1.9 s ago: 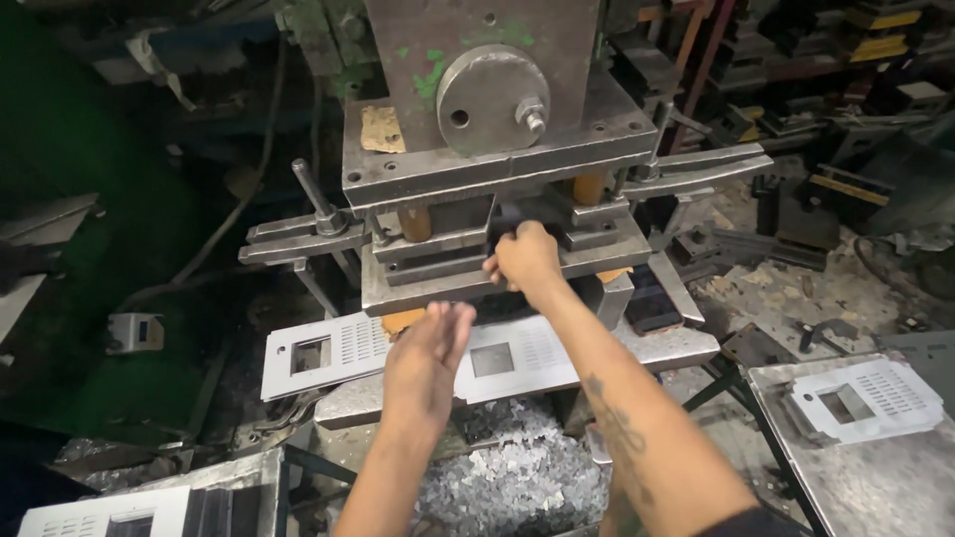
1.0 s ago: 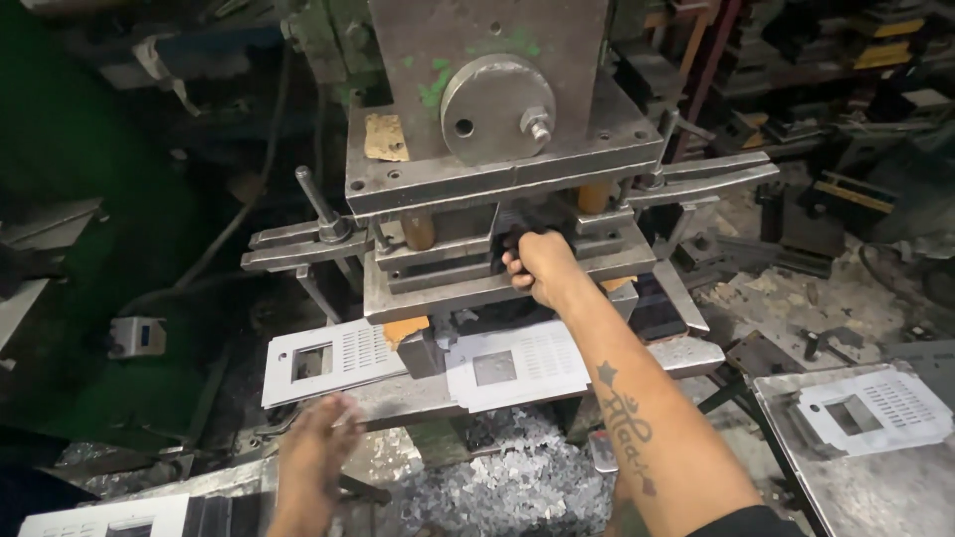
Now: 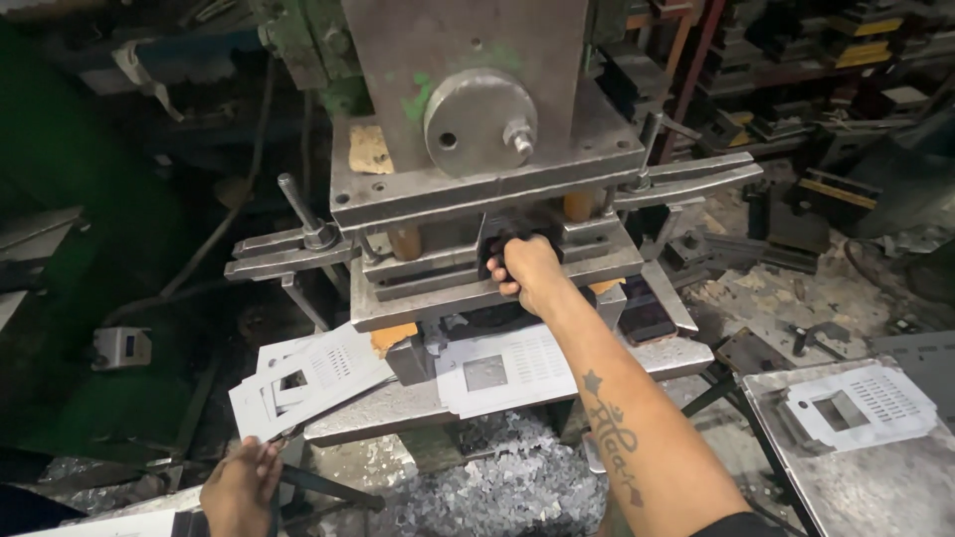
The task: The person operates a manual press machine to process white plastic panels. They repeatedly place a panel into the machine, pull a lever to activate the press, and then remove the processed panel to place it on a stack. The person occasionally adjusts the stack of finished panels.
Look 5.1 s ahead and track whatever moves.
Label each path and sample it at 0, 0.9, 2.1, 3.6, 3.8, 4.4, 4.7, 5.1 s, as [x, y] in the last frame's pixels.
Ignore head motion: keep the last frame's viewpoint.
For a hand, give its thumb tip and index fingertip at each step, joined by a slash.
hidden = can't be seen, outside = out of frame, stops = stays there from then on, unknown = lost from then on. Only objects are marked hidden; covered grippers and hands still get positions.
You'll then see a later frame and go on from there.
white slotted panel: [515, 224] [515, 343] [510, 371] [510, 371] [510, 371] hidden hidden hidden
white slotted panel: [310, 382] [263, 416] [511, 224] [516, 232] [517, 228] [519, 365] [507, 369] [507, 369]
white slotted panel: [286, 354] [286, 354] [286, 354] [305, 397] [305, 408] [269, 434] [345, 392] [502, 274]
left hand: [251, 441]/[256, 442] [201, 501]/[215, 497] [373, 468]/[389, 462] [238, 459]/[247, 466] [251, 472]/[262, 474] [209, 509]/[219, 502] [267, 460]/[287, 452] [431, 313]/[455, 314]
right hand: [508, 250]/[497, 250] [550, 377]/[544, 390] [510, 251]/[498, 250] [512, 254]/[498, 250] [509, 246]/[499, 248] [546, 392]/[539, 405] [522, 412]/[519, 440] [511, 323]/[496, 322]

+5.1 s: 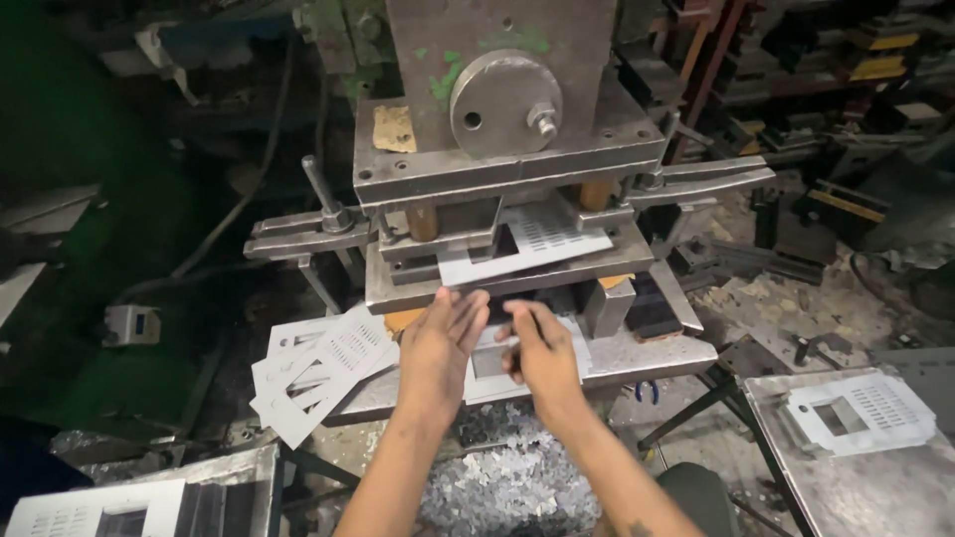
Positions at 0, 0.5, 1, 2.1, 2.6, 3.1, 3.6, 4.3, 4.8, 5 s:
white slotted panel: [522, 246] [521, 206] [527, 210] [525, 218] [521, 214] [510, 355] stops
white slotted panel: [328, 373] [328, 373] [328, 373] [325, 369] [313, 384] [354, 358] [510, 227] [517, 210] stops
left hand: [440, 296]/[463, 299] [391, 444]/[407, 445] [284, 489]/[306, 485] [288, 437]/[292, 440] [261, 460]/[271, 458] [271, 430]/[291, 431] [437, 299]/[459, 298] [342, 471]/[355, 465] [267, 450]/[279, 447] [243, 439]/[262, 436]
right hand: [517, 310]/[502, 309] [507, 240]/[503, 256] [519, 241]/[510, 238] [516, 241]/[506, 240] [525, 240]/[521, 246] [546, 383]/[536, 403] [521, 313]/[504, 321] [524, 236]/[511, 234] stops

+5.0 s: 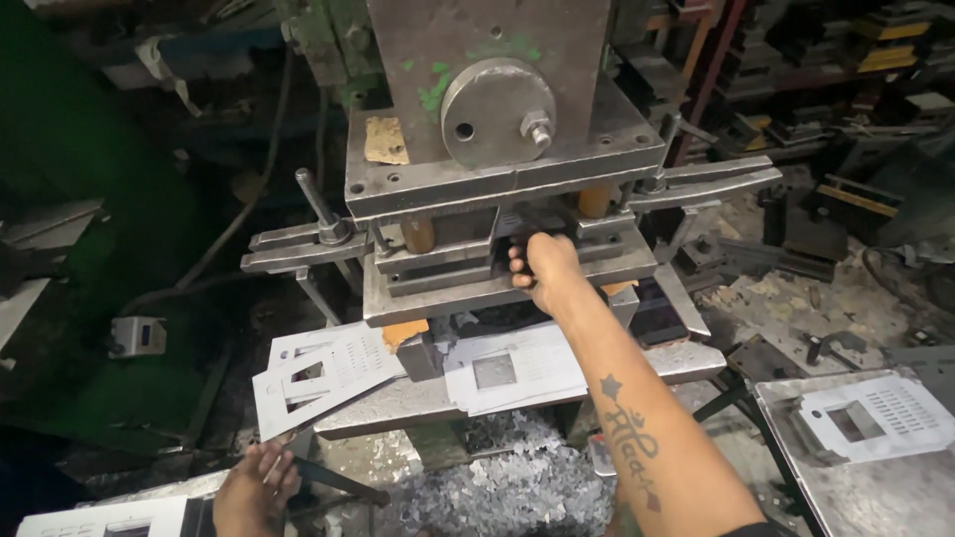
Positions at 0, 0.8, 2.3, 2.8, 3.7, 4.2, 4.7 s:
white slotted panel: [527, 218] [530, 224] [518, 365] stops
white slotted panel: [325, 380] [321, 388] [518, 259] [531, 218] stops
white slotted panel: [298, 345] [298, 345] [298, 345] [298, 345] [334, 360] [324, 370] [319, 387]
left hand: [249, 451]/[269, 447] [269, 448]/[276, 448] [436, 307]/[455, 305] [398, 431]/[416, 422] [260, 391]/[260, 420] [280, 421]/[274, 424] [255, 446]/[263, 451]
right hand: [529, 247]/[520, 243] [523, 246]/[514, 245] [529, 340]/[514, 352] [515, 246]/[507, 253] [521, 253]/[509, 250] [520, 254]/[506, 247] [521, 240]/[511, 239]

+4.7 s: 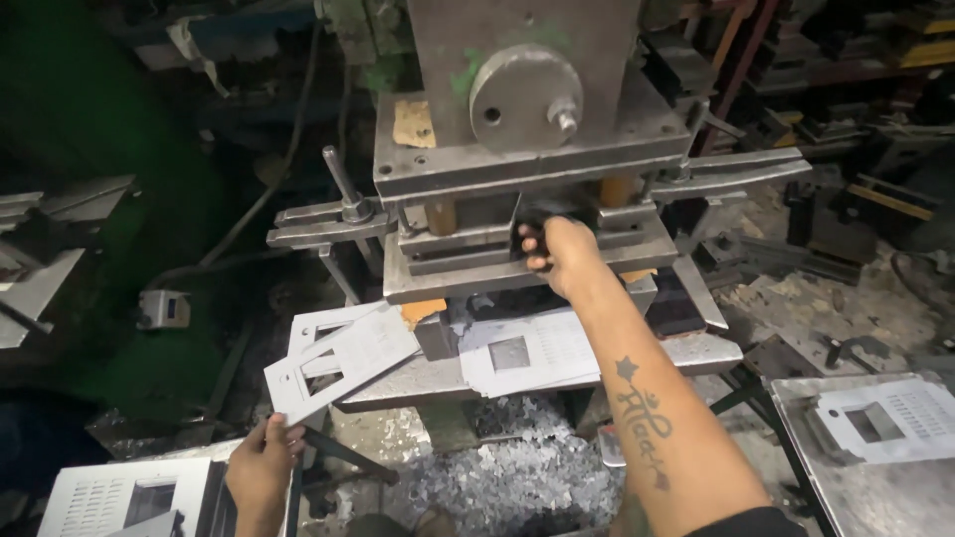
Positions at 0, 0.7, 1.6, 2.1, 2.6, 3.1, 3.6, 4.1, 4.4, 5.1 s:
white slotted panel: [549, 204] [538, 355] [538, 355] [538, 355] [538, 355] [538, 355] [538, 355] [538, 355] [538, 355] hidden
white slotted panel: [342, 362] [419, 361] [546, 276] [544, 222] [549, 209] [551, 208] [548, 211] [549, 213] [552, 218] [543, 352]
white slotted panel: [315, 327] [315, 327] [315, 327] [315, 327] [315, 327] [315, 327] [315, 327] [361, 357] [347, 374] [321, 403]
left hand: [275, 419]/[282, 424] [309, 409]/[332, 395] [420, 402]/[436, 399] [401, 445]/[415, 443] [385, 468]/[395, 465] [363, 462]/[373, 460] [270, 438]/[300, 439] [279, 415]/[294, 422] [275, 444]/[288, 443] [240, 475]/[255, 474]
right hand: [542, 227]/[532, 225] [558, 398]/[545, 416] [557, 299]/[543, 300] [539, 249]/[529, 255] [549, 234]/[540, 236] [548, 234]/[544, 230] [547, 238]/[542, 232] [545, 236]/[542, 231] [553, 233]/[544, 226] [580, 385]/[570, 394]

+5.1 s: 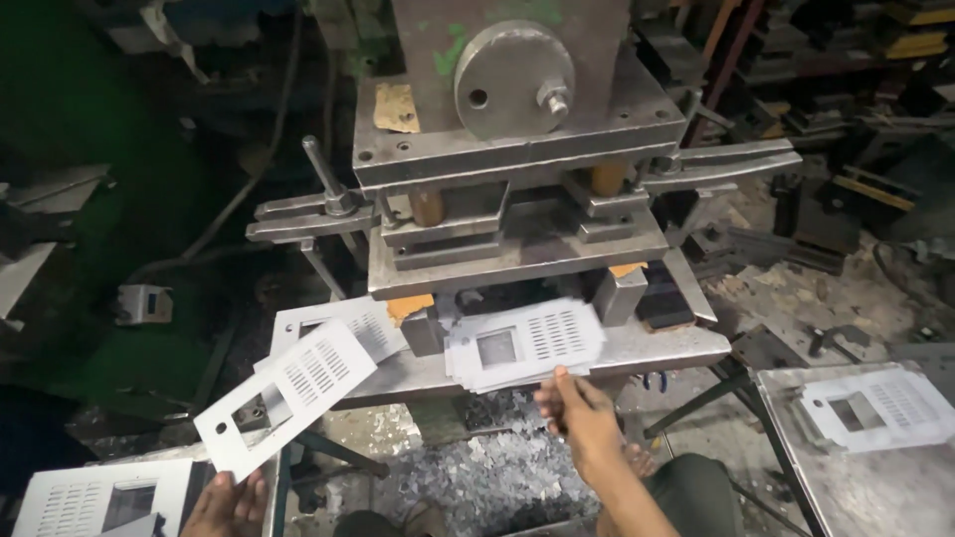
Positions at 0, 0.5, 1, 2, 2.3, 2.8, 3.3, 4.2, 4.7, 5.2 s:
white slotted panel: [286, 398] [512, 266] [538, 194] [533, 198] [536, 199] [537, 201] [527, 337] [518, 349] stops
white slotted panel: [367, 330] [367, 330] [367, 330] [329, 361] [320, 364] [294, 404] [305, 375] [536, 197] stops
left hand: [219, 471]/[236, 470] [416, 308]/[430, 306] [431, 392]/[450, 387] [271, 408]/[281, 413] [254, 410]/[273, 418] [225, 469]/[240, 463] [246, 486]/[261, 475] [435, 365]/[454, 354] [356, 479]/[384, 467] [283, 462]/[310, 462]
right hand: [564, 376]/[554, 385] [533, 340]/[520, 337] [519, 222]/[514, 234] [528, 230]/[515, 228] [529, 230]/[517, 226] [525, 216]/[519, 219] [561, 368]/[548, 377] [514, 232]/[510, 244] [543, 230]/[533, 223] [531, 229]/[522, 229]

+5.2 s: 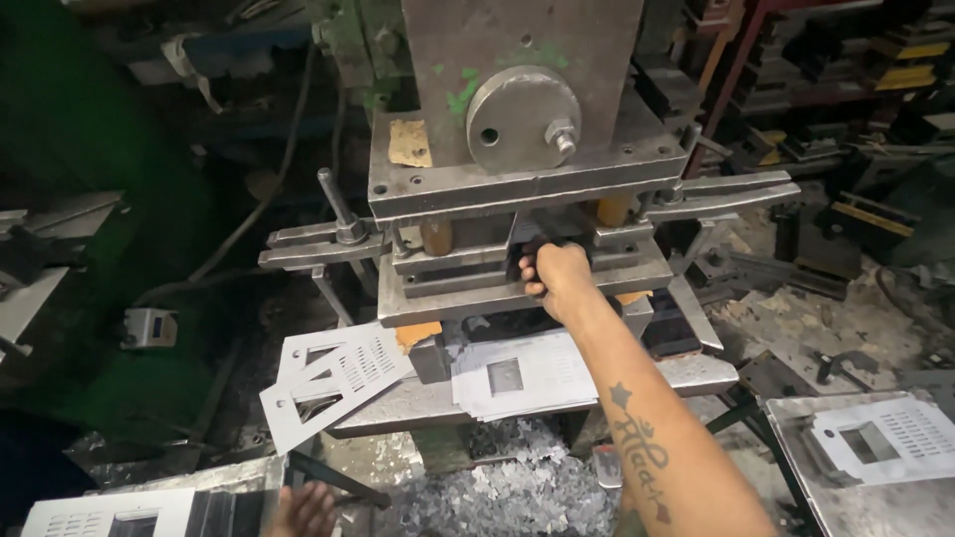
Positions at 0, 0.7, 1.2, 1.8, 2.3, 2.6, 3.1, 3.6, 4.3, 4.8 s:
white slotted panel: [543, 225] [541, 232] [541, 304] [533, 366] stops
white slotted panel: [337, 388] [342, 378] [309, 414] [527, 290] [549, 219] stops
white slotted panel: [309, 345] [309, 345] [309, 345] [309, 345] [309, 345] [309, 345] [309, 345] [309, 345] [358, 351] [340, 372]
left hand: [287, 487]/[313, 488] [280, 444]/[290, 443] [245, 495]/[255, 486] [437, 328]/[453, 327] [451, 384]/[473, 384] [367, 462]/[386, 457] [298, 464]/[314, 458] [259, 408]/[269, 417] [282, 400]/[280, 407] [262, 429]/[275, 435]
right hand: [538, 255]/[531, 254] [542, 255]/[532, 248] [571, 341]/[564, 348] [552, 368]/[539, 377] [532, 244]/[527, 253] [546, 248]/[538, 248] [543, 251]/[536, 247] [531, 246]/[531, 251] [537, 250]/[529, 249] [545, 249]/[541, 255]

